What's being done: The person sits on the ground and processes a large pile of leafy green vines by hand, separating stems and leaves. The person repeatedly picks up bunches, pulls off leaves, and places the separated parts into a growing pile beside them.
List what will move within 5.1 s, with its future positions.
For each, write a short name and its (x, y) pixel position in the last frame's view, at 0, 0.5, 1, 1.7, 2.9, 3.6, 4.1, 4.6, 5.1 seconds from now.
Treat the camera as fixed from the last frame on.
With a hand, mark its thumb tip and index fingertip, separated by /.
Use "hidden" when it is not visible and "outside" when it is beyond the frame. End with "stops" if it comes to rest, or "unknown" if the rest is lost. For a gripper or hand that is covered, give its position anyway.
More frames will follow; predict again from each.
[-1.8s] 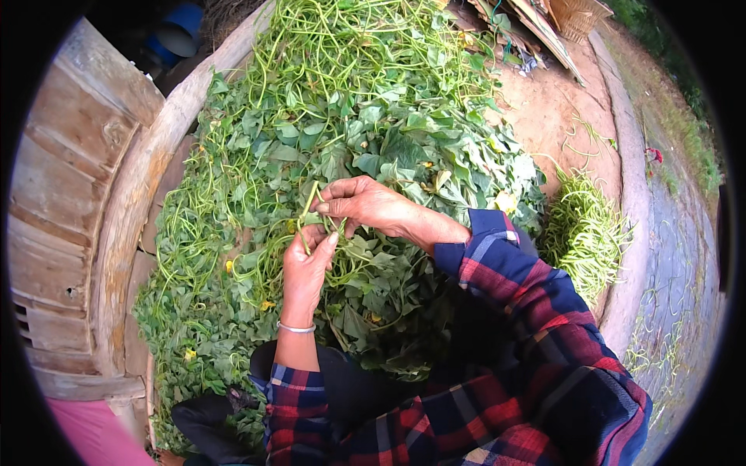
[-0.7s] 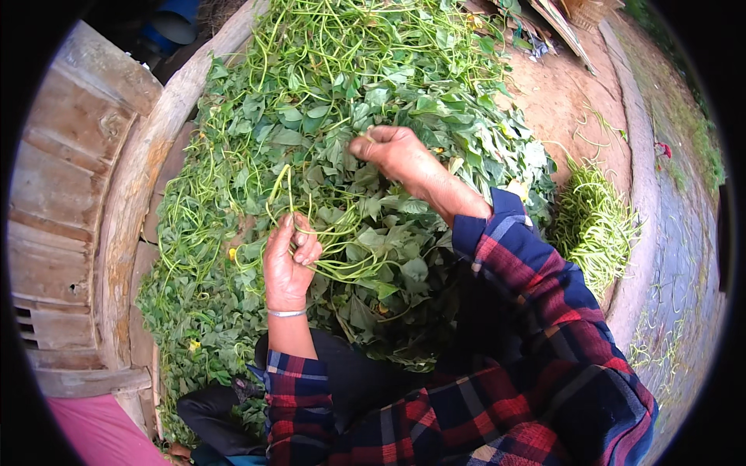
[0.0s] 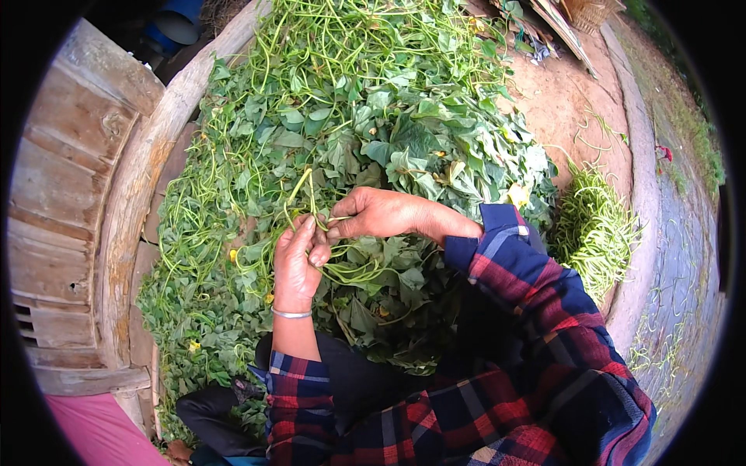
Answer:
thin green vine with a bent end: (315, 227) (330, 230) (324, 225) (330, 223) (339, 224) (311, 227) (316, 222) (333, 216) (334, 221)
bunch of leaf stalks with leaves: hidden hidden hidden hidden (360, 220) (401, 153) (352, 233) (361, 244) (380, 240)
left hand: (308, 219)/(315, 220) (322, 224)/(327, 226) (320, 222)/(321, 221) (339, 225)/(341, 223) (338, 228)/(342, 227) (307, 222)/(308, 220) (313, 216)/(313, 219) (342, 230)/(339, 213) (336, 228)/(334, 220)
right hand: (330, 236)/(332, 237) (340, 248)/(348, 256) (334, 237)/(338, 247) (331, 195)/(332, 200) (337, 211)/(342, 210) (382, 128)/(379, 138) (329, 234)/(337, 224) (336, 211)/(343, 207) (337, 216)/(343, 208)

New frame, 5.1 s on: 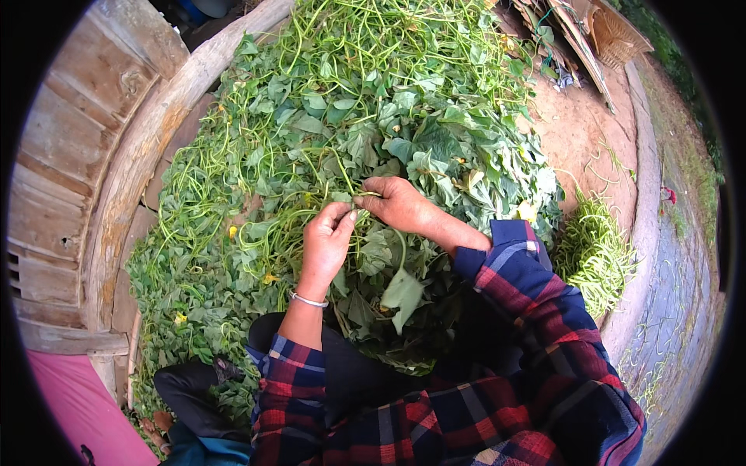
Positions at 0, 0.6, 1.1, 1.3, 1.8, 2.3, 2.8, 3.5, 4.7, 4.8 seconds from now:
thin green vine with a bent end: (353, 207) (332, 197) (353, 205) (349, 208) (329, 208) (333, 205) (339, 207) (310, 202) (338, 200) (339, 200)
bunch of leaf stalks with leaves: (396, 233) (387, 226) (385, 223) (386, 212) (436, 164) (379, 238) (372, 242) (415, 200) (379, 246) (379, 246)
left hand: (354, 215)/(353, 207) (327, 200)/(336, 195) (353, 214)/(348, 209) (348, 214)/(347, 214) (326, 208)/(330, 208) (332, 204)/(334, 203) (334, 208)/(338, 204) (309, 204)/(313, 197) (338, 205)/(334, 200) (341, 206)/(339, 199)
right hand: (358, 203)/(363, 197) (346, 207)/(344, 201) (353, 196)/(359, 187) (362, 203)/(364, 190) (418, 128)/(414, 131) (347, 224)/(351, 213) (343, 233)/(341, 226) (382, 170)/(381, 178) (358, 244)/(359, 239) (359, 245)/(359, 243)

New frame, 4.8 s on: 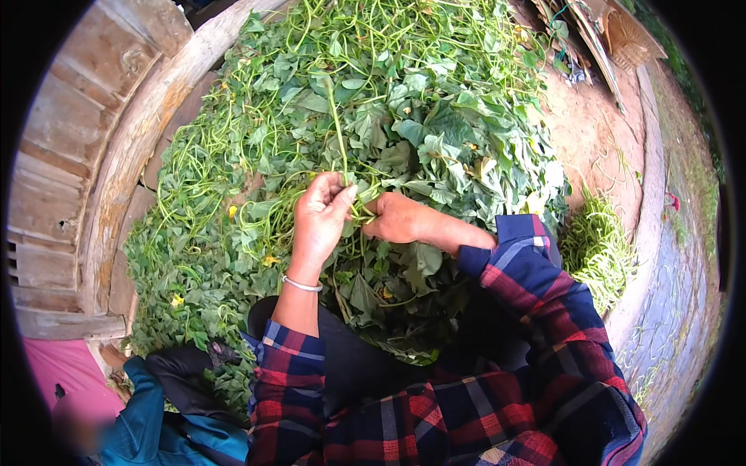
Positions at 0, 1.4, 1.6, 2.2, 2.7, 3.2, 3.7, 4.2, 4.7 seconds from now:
thin green vine with a bent end: (347, 181) (241, 137) hidden hidden hidden hidden hidden hidden hidden
long thick green vine: hidden hidden hidden hidden hidden hidden (303, 208) (170, 168) (279, 173)
bunch of leaf stalks with leaves: (387, 231) (437, 193) (440, 187) (440, 187) (412, 210) (401, 228) (414, 217) (419, 190) (447, 158)
left hand: (350, 187)/(348, 180) (226, 109)/(212, 105) outside/(200, 8) (349, 218)/(342, 215) (346, 216)/(343, 215) (313, 209)/(312, 203) (287, 185)/(287, 181) (83, 95)/(99, 76) (250, 64)/(261, 63)
right hand: (366, 229)/(367, 226) (406, 183)/(401, 176) (412, 162)/(408, 169) (401, 169)/(402, 169) (372, 191)/(379, 197) (368, 225)/(372, 225) (388, 221)/(384, 209) (399, 186)/(412, 181) (416, 123)/(413, 127)

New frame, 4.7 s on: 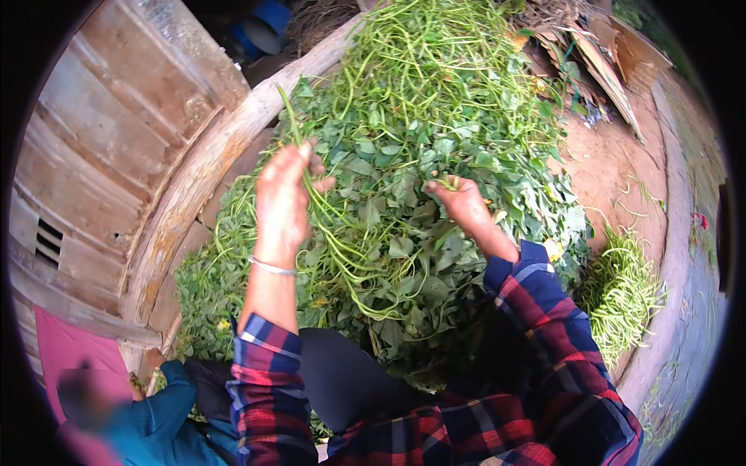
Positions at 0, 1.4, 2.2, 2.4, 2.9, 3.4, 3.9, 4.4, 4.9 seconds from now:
long thick green vine: (319, 221) (379, 243) (382, 245) (389, 248) (371, 244) (372, 237) (378, 238) (375, 244) (375, 237)
bunch of leaf stalks with leaves: (451, 212) (424, 228) (434, 214) (433, 218) (448, 211) (409, 258) (412, 247) (428, 242) (420, 252)
left hand: (299, 149)/(306, 147) (373, 247)/(380, 250) (377, 250)/(382, 251) (385, 253)/(387, 255) (369, 245)/(374, 249) (368, 240)/(374, 241) (376, 241)/(379, 239) (373, 246)/(378, 248) (371, 241)/(377, 242)
right hand: (425, 186)/(423, 189) (394, 218)/(395, 220) (412, 182)/(418, 190) (403, 199)/(408, 200) (454, 159)/(450, 166) (385, 226)/(387, 237) (391, 215)/(393, 228) (397, 224)/(399, 223) (396, 223)/(393, 230)

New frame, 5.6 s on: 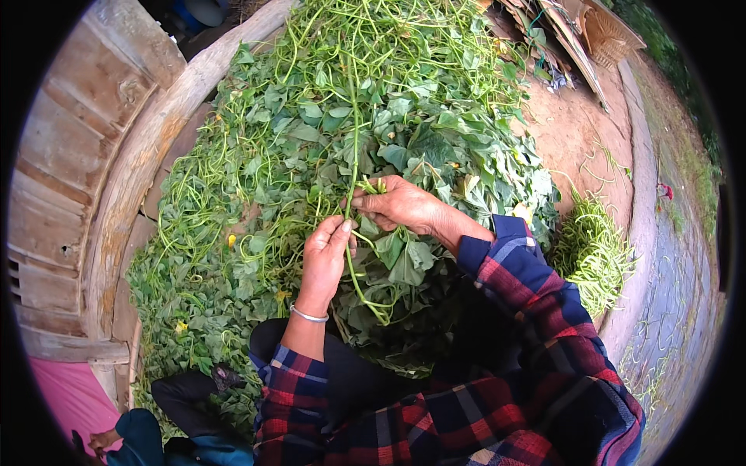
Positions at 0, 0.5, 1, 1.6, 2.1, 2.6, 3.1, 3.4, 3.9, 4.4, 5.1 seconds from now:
long thick green vine: (349, 210) (343, 216) (335, 214) (337, 208) (333, 202) (353, 203) (343, 208) (315, 204) (340, 200) (372, 184) (307, 200)
bunch of leaf stalks with leaves: (394, 226) (385, 207) (378, 245) (376, 249) (373, 256) (395, 226) (415, 194) (401, 203) (379, 244) (393, 229) (421, 189)
left hand: (349, 223)/(354, 222) (340, 223)/(350, 227) (324, 214)/(332, 216) (341, 216)/(351, 215) (333, 207)/(351, 206) (350, 218)/(359, 219) (332, 216)/(343, 221) (311, 213)/(323, 213) (336, 214)/(343, 209) (347, 223)/(352, 227) (304, 214)/(313, 215)
right hand: (355, 201)/(353, 204) (384, 187)/(373, 175) (357, 245)/(359, 236) (364, 250)/(365, 241) (346, 255)/(350, 250) (358, 196)/(362, 204) (394, 162)/(394, 162) (383, 170)/(384, 173) (347, 238)/(348, 229) (361, 220)/(363, 213) (406, 137)/(406, 150)

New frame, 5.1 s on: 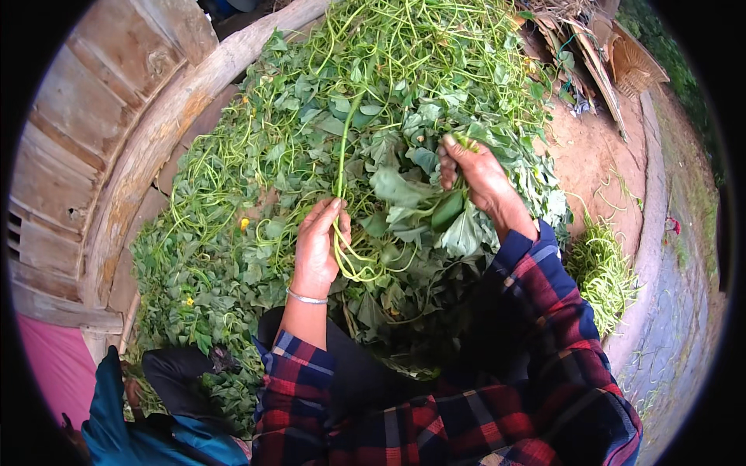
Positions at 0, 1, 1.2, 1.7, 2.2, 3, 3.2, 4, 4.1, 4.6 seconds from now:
long thick green vine: (340, 189) (374, 199) (375, 199) (339, 186) (351, 193) (358, 191) (383, 182) (281, 187) (271, 187) (193, 310)
bunch of leaf stalks with leaves: (452, 192) (412, 241) (412, 241) (441, 206) (398, 248) (394, 245) (397, 245) (438, 206) stops
left hand: (335, 202)/(343, 203) (379, 230)/(377, 204) (378, 229)/(377, 206) (342, 214)/(346, 193) (354, 214)/(355, 192) (364, 227)/(360, 194) (370, 235)/(370, 200) (291, 203)/(284, 177) (282, 204)/(274, 181) (208, 312)/(198, 302)
right hand: (444, 141)/(442, 152) (375, 219)/(368, 213) (374, 218)/(369, 215) (415, 185)/(417, 184) (369, 227)/(370, 234) (371, 228)/(370, 230) (374, 231)/(376, 230) (424, 175)/(425, 177) (422, 175)/(423, 176) (422, 187)/(418, 181)

